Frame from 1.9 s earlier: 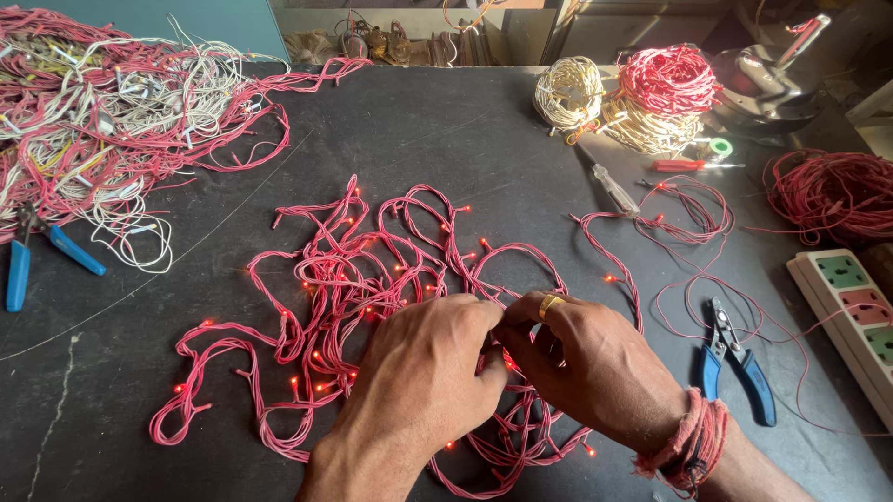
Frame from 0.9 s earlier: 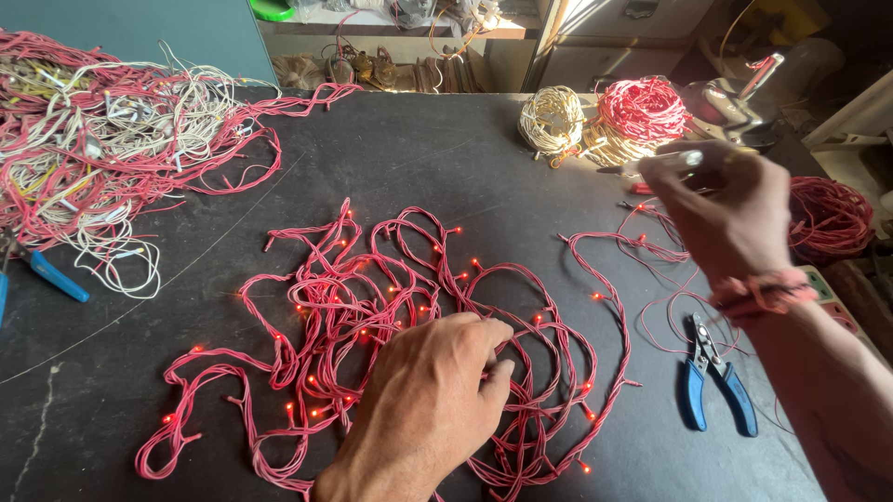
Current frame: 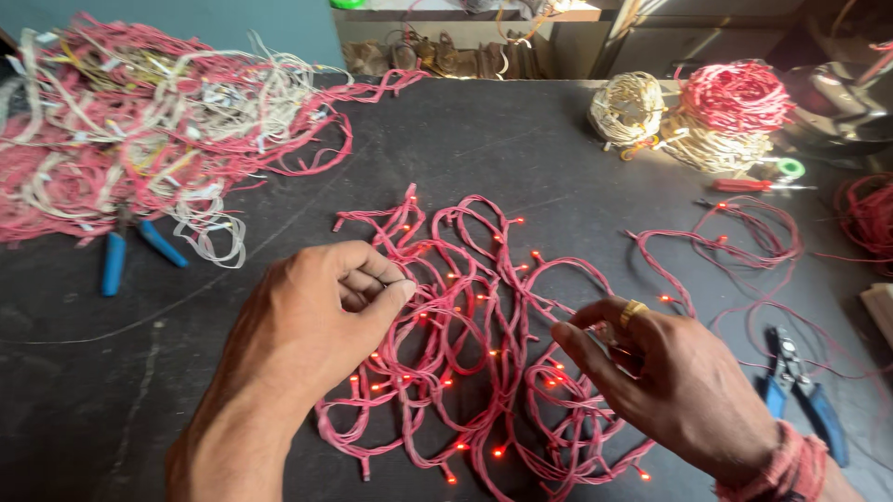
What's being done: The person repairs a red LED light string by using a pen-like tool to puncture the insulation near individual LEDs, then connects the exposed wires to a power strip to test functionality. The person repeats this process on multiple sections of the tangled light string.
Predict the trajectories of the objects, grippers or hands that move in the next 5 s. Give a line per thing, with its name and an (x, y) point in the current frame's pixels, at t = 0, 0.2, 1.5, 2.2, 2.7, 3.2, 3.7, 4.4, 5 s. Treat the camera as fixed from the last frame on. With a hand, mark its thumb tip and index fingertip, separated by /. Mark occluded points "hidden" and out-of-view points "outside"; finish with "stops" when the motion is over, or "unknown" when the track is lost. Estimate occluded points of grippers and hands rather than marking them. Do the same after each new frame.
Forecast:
red LED light string: (453, 328) (475, 335) (451, 309) (466, 321) (463, 312) (454, 309) (456, 307) (468, 317) (462, 319)
clear pen-like tester with black tip: (600, 335) (634, 307) (741, 345) outside outside (812, 282) (825, 272) (691, 321) (691, 318)
left hand: (412, 286)/(391, 290) (464, 303)/(450, 294) (624, 449)/(605, 436) (721, 409)/(709, 403) (677, 317)/(663, 314) (644, 299)/(639, 295) (621, 321)/(619, 307) (417, 268)/(400, 247) (415, 300)/(353, 259)
right hand: (559, 339)/(573, 330) (591, 313)/(609, 311) (693, 356)/(750, 375) outside outside outside/(841, 276) outside/(842, 261) (673, 319)/(641, 300) (665, 314)/(649, 307)

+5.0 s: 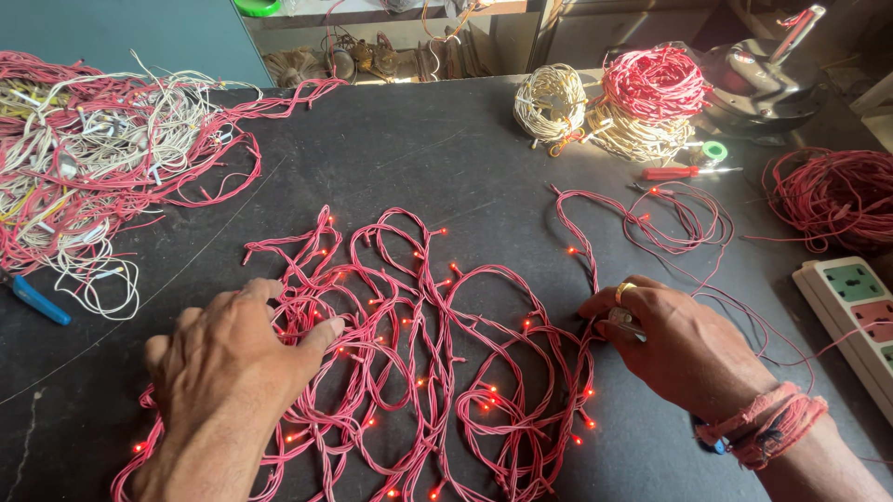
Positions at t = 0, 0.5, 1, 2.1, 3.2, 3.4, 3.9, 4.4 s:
red LED light string: (398, 342) (392, 346) (297, 352) (237, 343) (279, 345) stops
clear pen-like tester with black tip: (622, 321) (623, 320) (630, 309) (623, 316) (614, 346) (616, 346) (621, 326) (623, 314)
left hand: (335, 332)/(265, 294) (338, 339)/(281, 321) unknown
right hand: (598, 319)/(583, 311) (601, 331)/(593, 319) (598, 322)/(597, 305) (599, 328)/(594, 319) (575, 360)/(557, 344) (576, 362)/(558, 346) (573, 343)/(566, 321) (706, 257)/(658, 293)

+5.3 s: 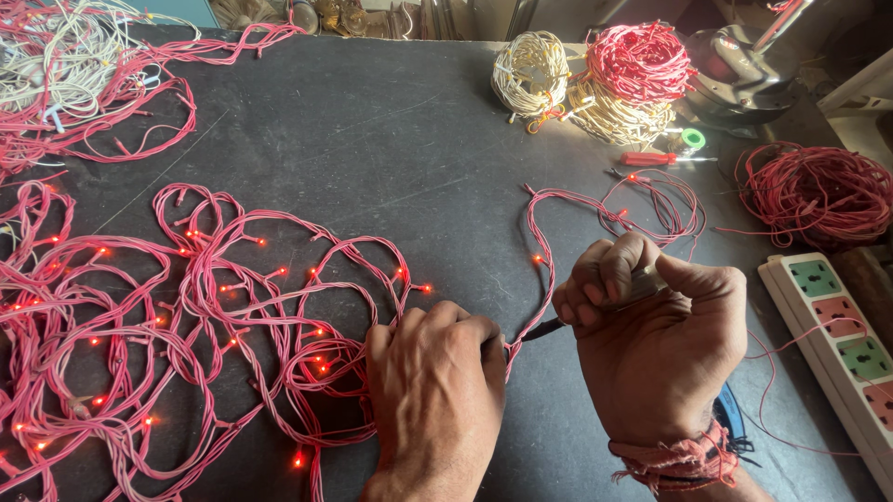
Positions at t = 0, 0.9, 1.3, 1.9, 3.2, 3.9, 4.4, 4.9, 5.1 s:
right hand: (684, 259)/(632, 290) (670, 262)/(622, 296) (668, 259)/(612, 285) (678, 260)/(614, 285) (683, 262)/(624, 299) stops

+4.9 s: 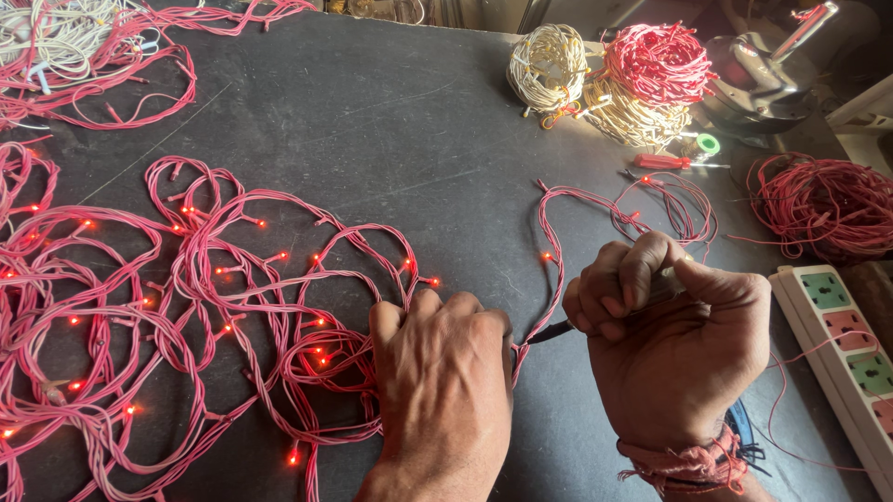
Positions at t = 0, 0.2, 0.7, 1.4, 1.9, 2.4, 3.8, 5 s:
right hand: (708, 265)/(646, 300) (712, 262)/(648, 297) (712, 264)/(649, 298) (711, 262)/(647, 297) (690, 246)/(636, 285) (685, 249)/(630, 294) (691, 245)/(637, 291) (700, 243)/(650, 277)

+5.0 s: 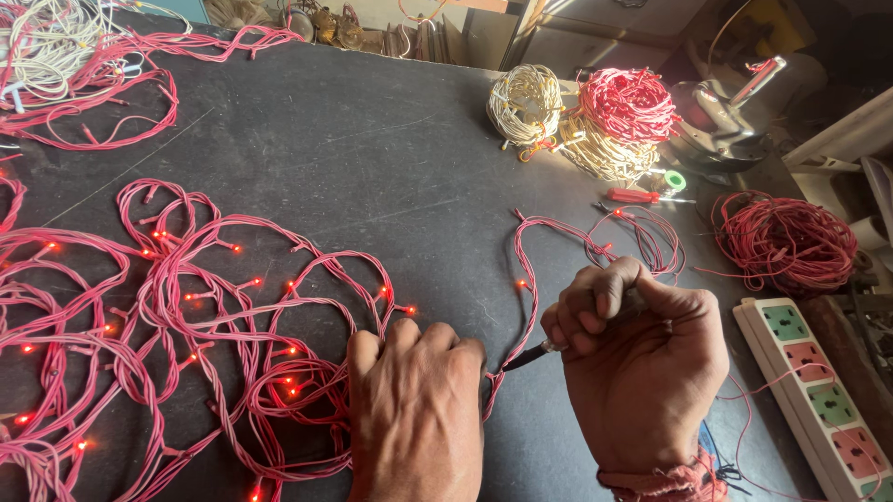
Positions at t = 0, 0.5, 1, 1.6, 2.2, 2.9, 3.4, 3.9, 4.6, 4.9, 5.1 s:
left hand: (466, 369)/(464, 376) (466, 369)/(464, 378) (465, 372)/(463, 382) (466, 371)/(462, 384) (466, 374)/(461, 385) (463, 368)/(466, 358) (456, 363)/(467, 344) (458, 365)/(467, 347) (458, 362)/(470, 342) (454, 364)/(467, 347) (456, 361)/(465, 349)
right hand: (662, 280)/(616, 311) (674, 287)/(625, 324) (666, 288)/(620, 322) (669, 287)/(623, 322) (662, 284)/(618, 319) (686, 279)/(633, 311) (679, 286)/(625, 318) (666, 286)/(614, 322) (662, 287)/(607, 324) stops

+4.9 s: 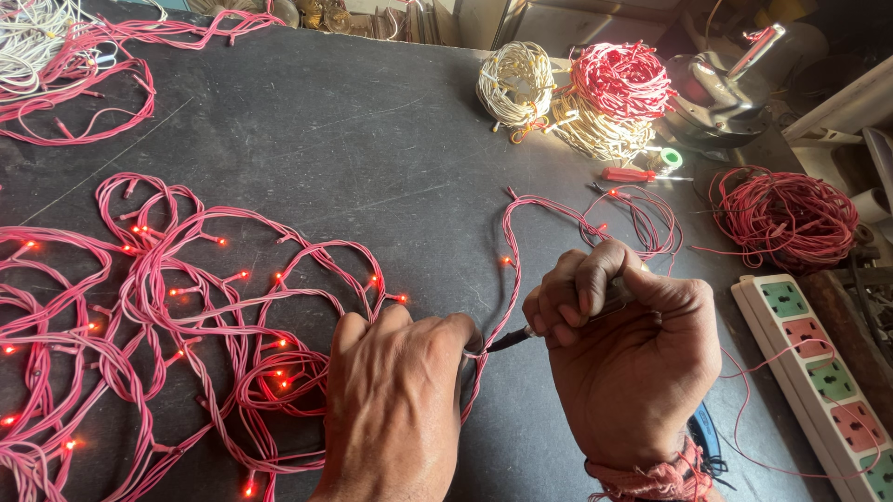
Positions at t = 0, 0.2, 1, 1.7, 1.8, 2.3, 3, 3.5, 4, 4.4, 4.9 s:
red LED light string: (159, 343) (159, 344) (160, 344) (200, 323) (202, 321) (198, 323) (194, 324) (192, 324) (169, 332) stops
left hand: (447, 352)/(461, 334) (449, 349)/(459, 336) (449, 349)/(462, 328) (447, 357)/(456, 340) (446, 356)/(458, 339) (447, 355)/(455, 341) (448, 355)/(457, 339) (449, 354)/(457, 337) (449, 348)/(459, 341) (447, 351)/(451, 351) (444, 353)/(454, 340)

